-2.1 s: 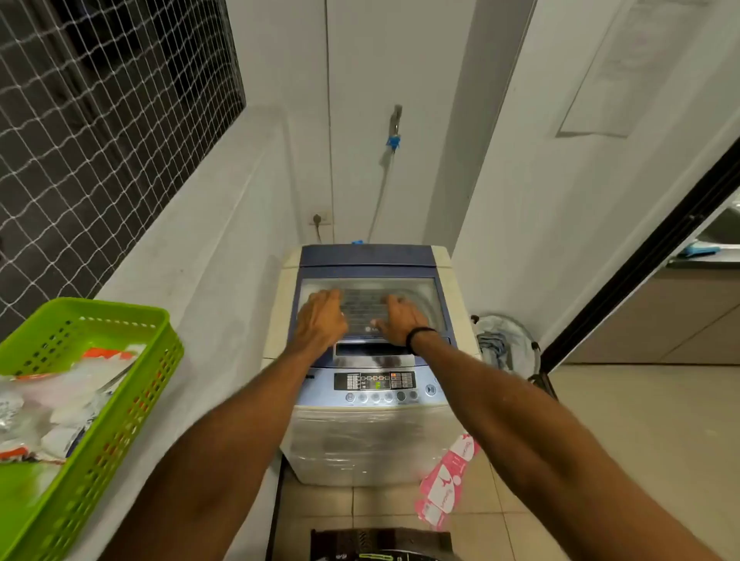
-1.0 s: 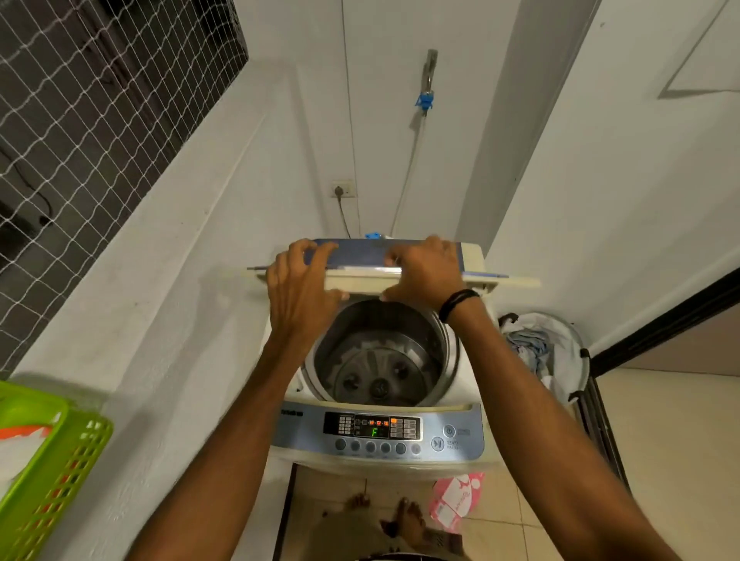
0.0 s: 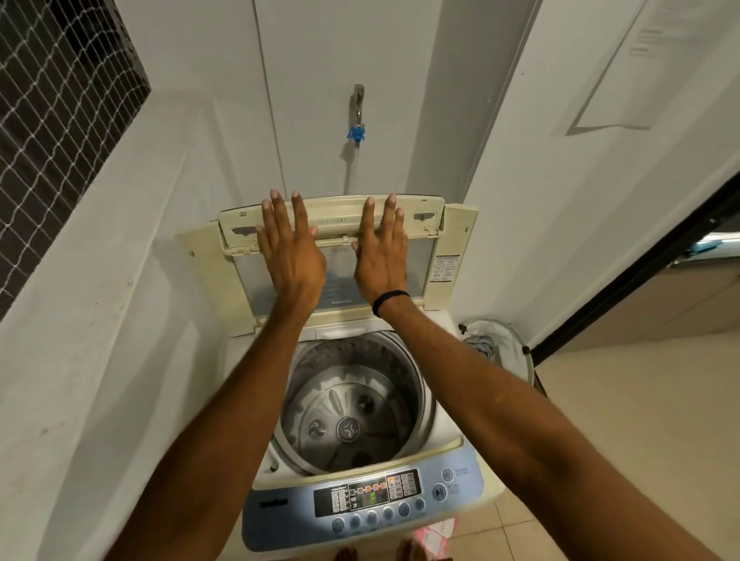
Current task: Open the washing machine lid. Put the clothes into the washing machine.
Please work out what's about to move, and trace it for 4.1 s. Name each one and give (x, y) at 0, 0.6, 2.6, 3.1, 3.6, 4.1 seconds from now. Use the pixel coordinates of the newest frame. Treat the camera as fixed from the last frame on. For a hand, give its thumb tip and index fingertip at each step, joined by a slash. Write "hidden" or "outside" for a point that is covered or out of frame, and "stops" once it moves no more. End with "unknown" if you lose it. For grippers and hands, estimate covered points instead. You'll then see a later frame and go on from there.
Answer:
washing machine lid: (338, 264) (388, 309) stops
light blue denim garment: (482, 348) (482, 348) hidden hidden (386, 315) (357, 392)
left hand: (312, 235)/(291, 198) (442, 310)/(431, 291) unknown
right hand: (363, 248)/(376, 204) (471, 321)/(463, 313) unknown

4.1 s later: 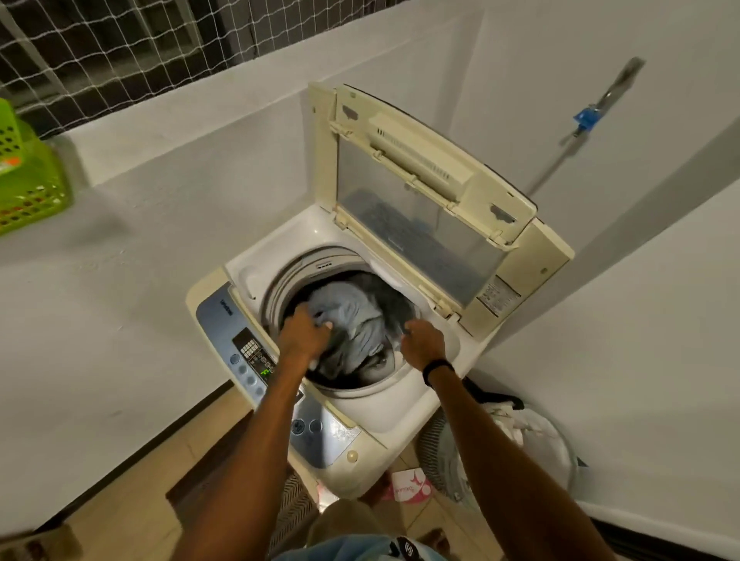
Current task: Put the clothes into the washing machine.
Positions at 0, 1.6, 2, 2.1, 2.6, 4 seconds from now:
white garment: (505, 426) (475, 443) (509, 446) (528, 441) (542, 430) (355, 344)
right hand: (401, 338)/(402, 334) (489, 460)/(489, 456) (543, 456)/(543, 460) (584, 457)/(579, 461) (619, 444)/(608, 449) (421, 365)/(417, 369)

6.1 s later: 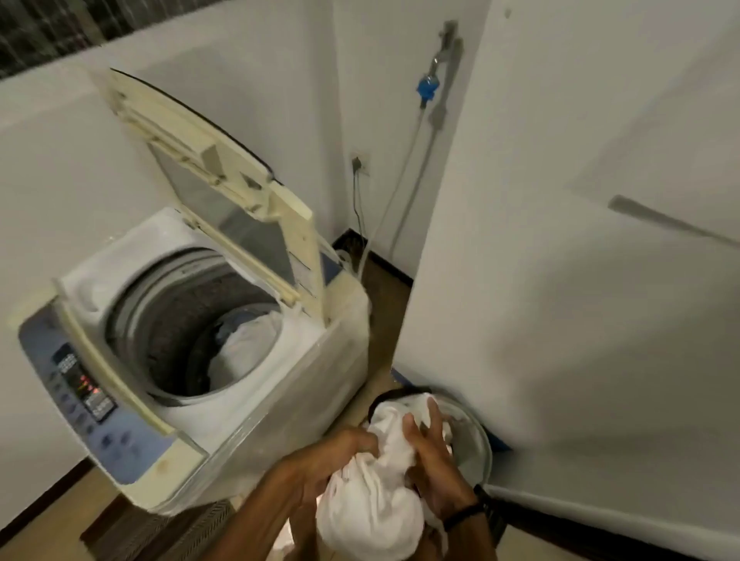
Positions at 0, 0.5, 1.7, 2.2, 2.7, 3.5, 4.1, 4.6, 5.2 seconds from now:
white garment: (377, 486) (220, 313) (239, 346) stops
cream garment: hidden (420, 435) (420, 435) (420, 435) (417, 440) (440, 461) (388, 412) (246, 264) (146, 210)
left hand: (374, 458)/(383, 454) (100, 323)/(96, 285) (248, 375)/(251, 372) (368, 488)/(367, 490) (400, 463)/(402, 464) (423, 473)/(415, 456) (442, 381)/(438, 403) (76, 206)/(90, 206) outside
right hand: (391, 412)/(403, 395) (140, 306)/(133, 297) (292, 360)/(283, 358) (412, 472)/(412, 480) (425, 469)/(437, 465) (480, 453)/(482, 461) (425, 427)/(434, 406) (324, 228)/(308, 234) (136, 181)/(134, 183)

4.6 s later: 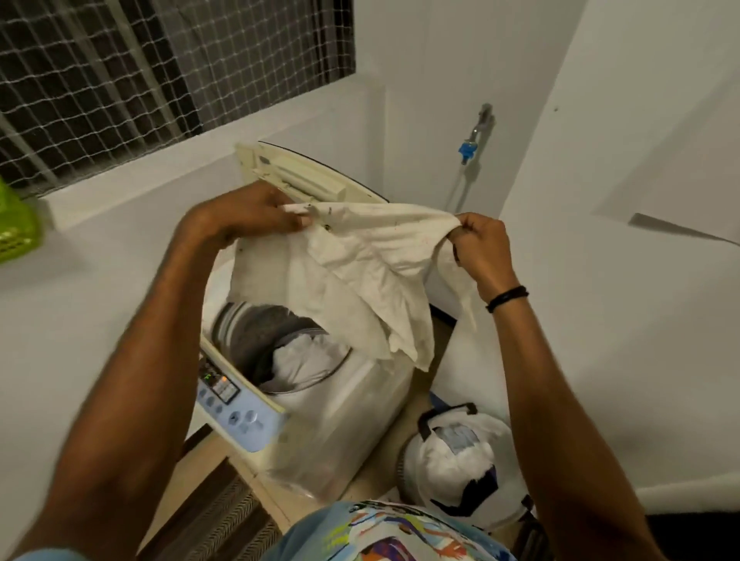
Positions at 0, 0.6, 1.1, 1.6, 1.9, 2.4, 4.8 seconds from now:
cream garment: (353, 272) (274, 236) (305, 362) stops
white shirt: (453, 465) (453, 465) (453, 465) (453, 465) (453, 465) (446, 466) (267, 224)
left hand: (306, 216)/(302, 219) (163, 149)/(167, 139) (292, 336)/(278, 329) (434, 422)/(429, 424) (459, 456)/(456, 461) (447, 476)/(450, 477) (155, 116)/(177, 122)
right hand: (445, 232)/(435, 236) (305, 207)/(301, 209) (344, 319)/(344, 329) (466, 431)/(463, 431) (496, 486)/(493, 487) (480, 455)/(494, 452) (298, 259)/(299, 257)

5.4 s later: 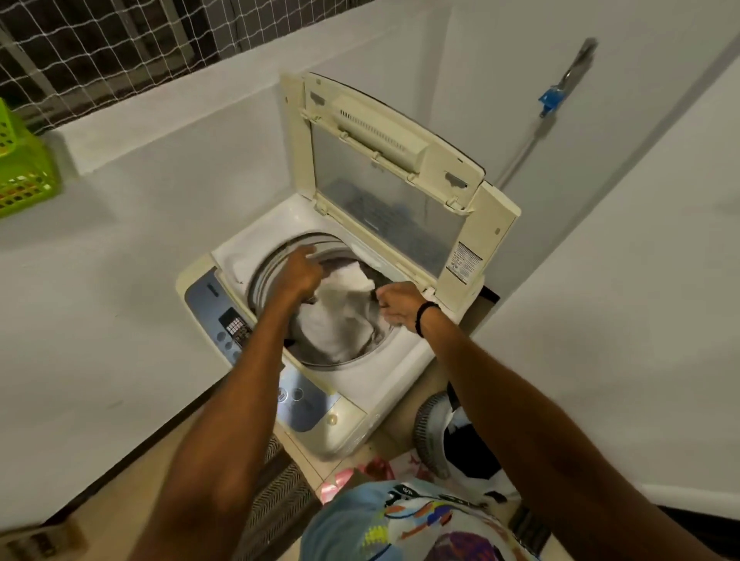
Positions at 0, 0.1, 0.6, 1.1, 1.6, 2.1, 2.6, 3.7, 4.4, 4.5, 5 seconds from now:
white shirt: (339, 312) (339, 327) (339, 327) (339, 327) (339, 327) (339, 327) (339, 327) (339, 327) (339, 327) (339, 327) hidden
navy, blue and grey garment: (482, 416) (482, 416) (482, 416) (482, 416) (486, 423) (531, 444) (575, 441) (562, 292) (366, 215) (346, 225) (339, 311)
left hand: (318, 272)/(321, 259) (334, 296)/(339, 286) (467, 379)/(472, 375) (472, 444)/(474, 440) (466, 456)/(468, 448) (533, 448)/(520, 411) (586, 405)/(575, 404) (505, 381)/(494, 302) (271, 143)/(273, 142) (260, 157)/(260, 157) (311, 295)/(300, 301)
right hand: (384, 303)/(377, 296) (398, 309)/(393, 306) (493, 402)/(484, 403) (505, 455)/(499, 458) (506, 446)/(502, 449) (582, 431)/(579, 427) outside (710, 255)/(703, 237) (461, 164)/(451, 148) (425, 182)/(420, 163) (402, 290)/(406, 294)

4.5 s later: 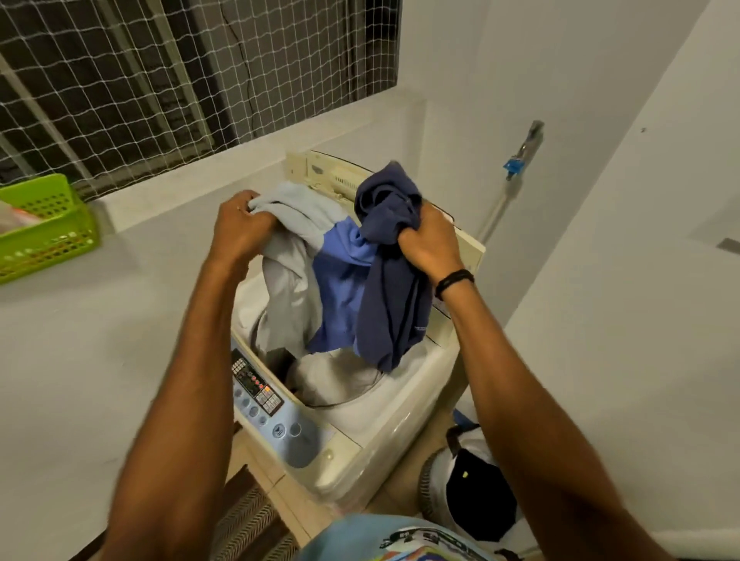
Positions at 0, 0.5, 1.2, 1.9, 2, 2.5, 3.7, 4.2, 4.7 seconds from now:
navy, blue and grey garment: (345, 272) (339, 357) (317, 366) stops
black garment: (480, 495) (480, 495) (480, 495) (480, 495) (477, 489) (522, 434) (596, 379) (433, 328) (305, 289)
left hand: (274, 209)/(274, 210) (312, 332)/(301, 338) (479, 446)/(475, 451) (464, 491)/(468, 491) (465, 498)/(469, 497) (508, 501)/(481, 470) (551, 365)/(572, 323) unknown
right hand: (404, 226)/(400, 213) (394, 325)/(397, 328) (544, 470)/(545, 468) (472, 520)/(487, 523) (477, 518)/(482, 522) (540, 465)/(540, 467) (632, 375)/(620, 358) unknown

